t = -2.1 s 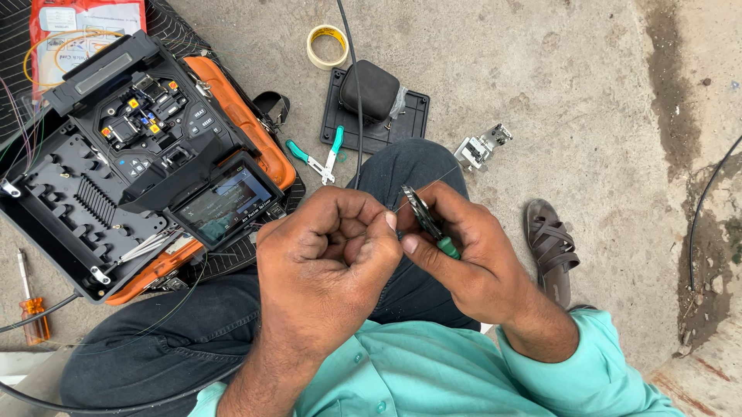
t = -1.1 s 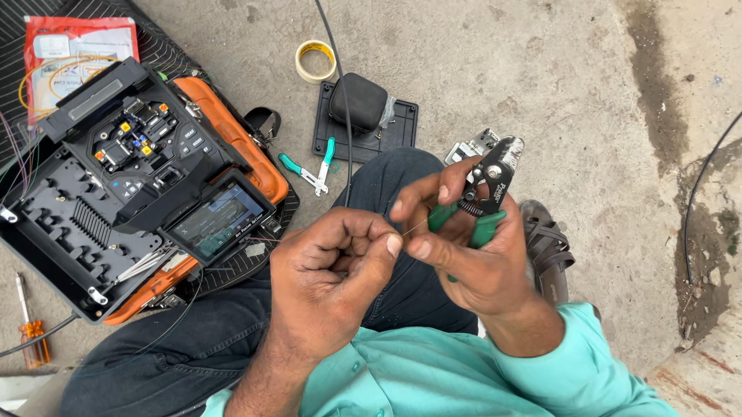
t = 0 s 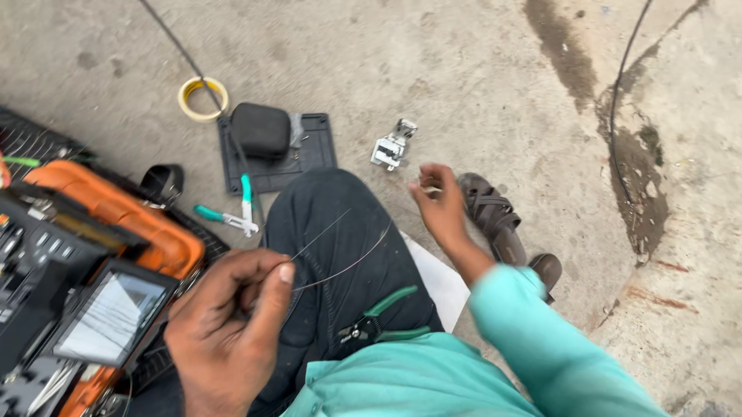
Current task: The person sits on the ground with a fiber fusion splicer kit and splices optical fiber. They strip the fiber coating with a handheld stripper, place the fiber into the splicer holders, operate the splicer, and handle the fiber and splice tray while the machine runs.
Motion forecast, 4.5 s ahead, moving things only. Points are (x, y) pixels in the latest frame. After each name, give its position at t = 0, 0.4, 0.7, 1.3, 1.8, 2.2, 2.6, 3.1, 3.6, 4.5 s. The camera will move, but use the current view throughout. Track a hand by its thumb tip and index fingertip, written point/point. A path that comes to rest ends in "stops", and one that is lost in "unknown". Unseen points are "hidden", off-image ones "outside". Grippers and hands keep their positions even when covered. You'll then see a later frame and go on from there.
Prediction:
silver fiber cleaver: (393, 146) (392, 134) (407, 139) (325, 235) (320, 248) (325, 248) (322, 248) (334, 239) (336, 246) (372, 217)
thin stripped optical fiber: (307, 247) (315, 221) (321, 221) (312, 264) (302, 274) (312, 272) (308, 273) (192, 305) (202, 306) (340, 256)
left hand: (284, 268)/(277, 261) (295, 242)/(288, 233) (304, 241)/(296, 230) (311, 284)/(298, 266) (300, 295)/(289, 280) (316, 300)/(304, 283) (311, 296)/(289, 268) (341, 313)/(315, 242) (356, 279)/(333, 235) (337, 269)/(329, 246)
right hand: (395, 181)/(414, 160) (365, 140)/(393, 110) (418, 156)/(402, 108) (342, 273)/(321, 195) (339, 290)/(317, 205) (339, 228)/(311, 204) (357, 223)/(315, 205) (419, 188)/(323, 211) (400, 238)/(325, 190) (395, 248)/(364, 177)

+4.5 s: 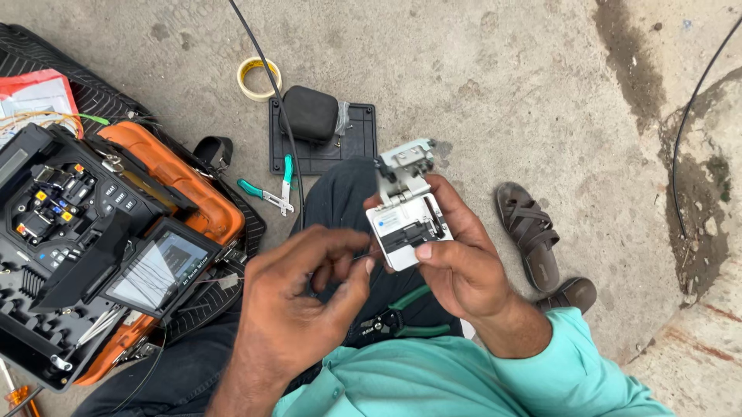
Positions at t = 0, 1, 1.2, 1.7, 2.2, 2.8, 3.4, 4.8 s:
silver fiber cleaver: (407, 218) (492, 246) (511, 260) (453, 139) (444, 145) stops
black fusion splicer: (81, 224) (81, 224) (81, 224) (81, 224) (81, 224) (81, 224) (81, 224) (126, 190)
thin stripped optical fiber: (371, 253) (278, 221) (282, 204) (325, 142) (321, 130) (112, 109) (19, 60) (82, 125)
left hand: (366, 265)/(361, 241) (270, 227)/(261, 216) (279, 197)/(271, 189) (314, 162)/(312, 149) (305, 152)/(310, 138) (120, 138)/(84, 105) outside (12, 131)/outside
right hand: (428, 252)/(405, 175) (460, 281)/(527, 220) (502, 298)/(559, 232) (430, 147)/(467, 115) (425, 132)/(431, 110) (138, 143)/(119, 122) (47, 64)/(32, 49) (100, 123)/(82, 114)

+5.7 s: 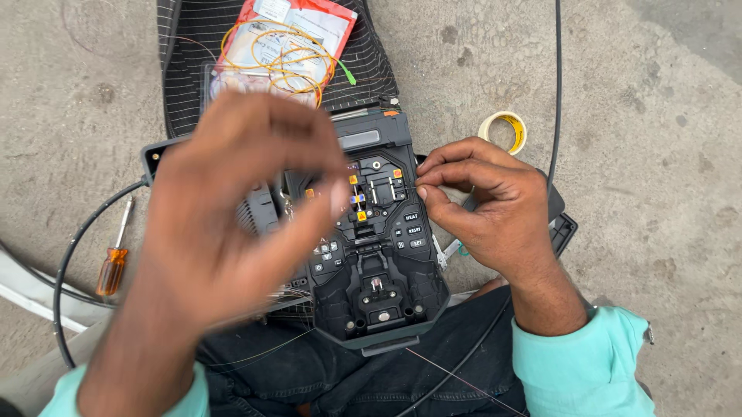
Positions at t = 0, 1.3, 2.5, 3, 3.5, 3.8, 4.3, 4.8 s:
thin green optical fiber: (272, 349) (272, 349) (272, 349) (311, 311) (286, 386) (292, 386) (295, 349) (275, 376)
left hand: (354, 226)/(343, 191) outside outside (296, 361)/(296, 343) outside outside outside outside
right hand: (422, 190)/(420, 177) (479, 174)/(472, 161) outside outside outside outside/(300, 389) outside outside

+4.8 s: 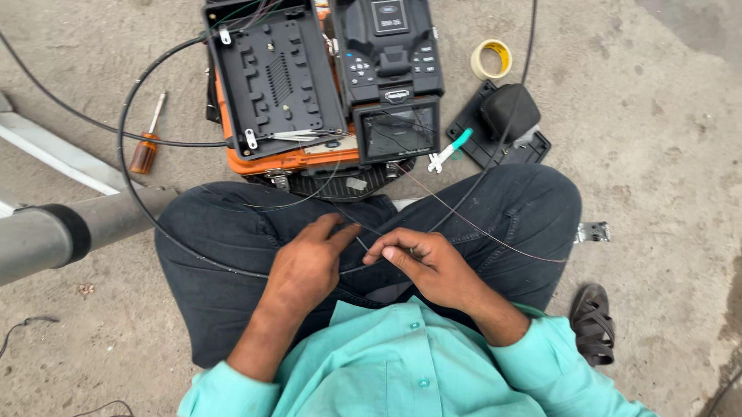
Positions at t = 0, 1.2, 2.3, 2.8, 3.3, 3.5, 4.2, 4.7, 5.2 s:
thin green optical fiber: (307, 198) (297, 206) stops
clear splice protection sleeve: (362, 243) (363, 235) (361, 228) (365, 227) (363, 225) stops
left hand: (331, 253)/(353, 230) (371, 242)/(374, 229) (368, 235)/(369, 223) stops
right hand: (387, 251)/(372, 254) (429, 156)/(433, 130) (403, 234)/(403, 219) (383, 238)/(382, 225) (389, 231)/(383, 218) (389, 230)/(381, 217) (385, 240)/(373, 187) stops

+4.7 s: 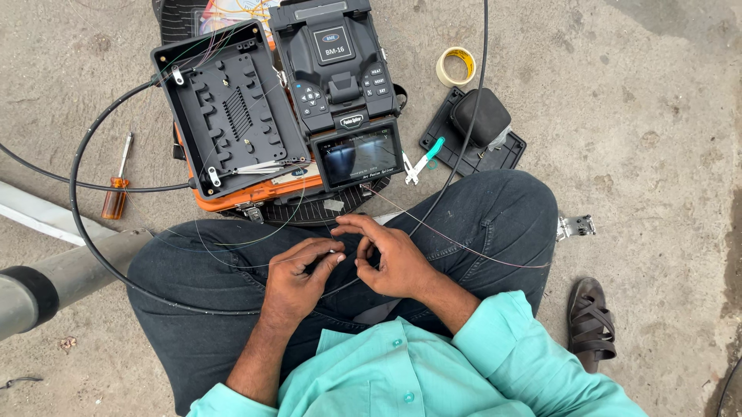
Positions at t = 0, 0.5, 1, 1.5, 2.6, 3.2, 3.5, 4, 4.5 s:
thin green optical fiber: (261, 239) (262, 238) (263, 237) (261, 237) (330, 236) (282, 224) (279, 225) (282, 228) (275, 222)
clear splice protection sleeve: (333, 251) (332, 251) (332, 252) (327, 247) (308, 214) (277, 148) (270, 148) (267, 75) (276, 65)
left hand: (341, 258)/(343, 247) (341, 258)/(342, 245) (339, 258)/(341, 246) (336, 255)/(336, 240) (312, 214)/(308, 205) (283, 141)/(283, 150) (268, 137)/(275, 148) (258, 82)/(266, 70) (270, 70)/(273, 60)
right hand: (360, 267)/(340, 216) (357, 266)/(337, 216) (347, 260)/(337, 218) (343, 260)/(336, 222) (329, 257)/(321, 247) (329, 276)/(332, 211) (320, 244)/(310, 236) (348, 294)/(353, 287) (349, 99)/(350, 29)

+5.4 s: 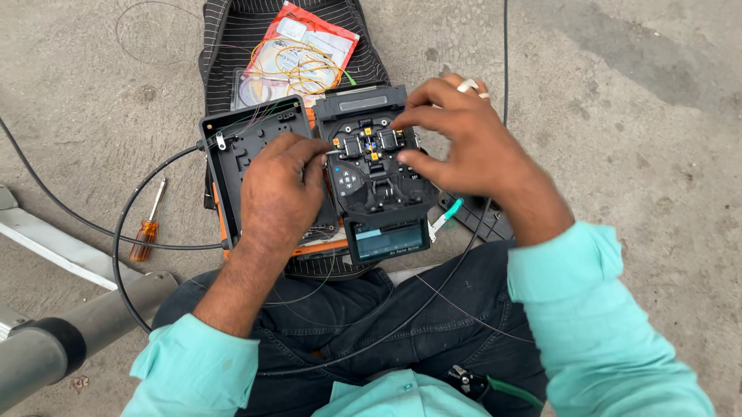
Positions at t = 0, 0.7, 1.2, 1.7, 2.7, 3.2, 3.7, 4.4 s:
thin green optical fiber: (313, 292) (318, 268) (324, 250) (343, 227) (346, 228) (352, 226) (354, 225) (344, 231)
clear splice protection sleeve: (333, 152) (337, 142) (339, 135) (346, 123) (362, 123) (375, 124) (386, 127) (381, 125)
left hand: (322, 158)/(326, 149) (322, 151)/(330, 137) (326, 142)/(331, 130) (333, 129)/(336, 117) (348, 129)/(352, 113) (363, 132)/(367, 116) (373, 133)/(377, 118) (337, 120)/(343, 89)
right hand: (401, 165)/(395, 129) (363, 160)/(360, 132) (398, 124)/(394, 101) (407, 143)/(405, 119) (403, 132)/(411, 130) (397, 135)/(405, 133) (391, 139)/(400, 134) (407, 128)/(409, 119)

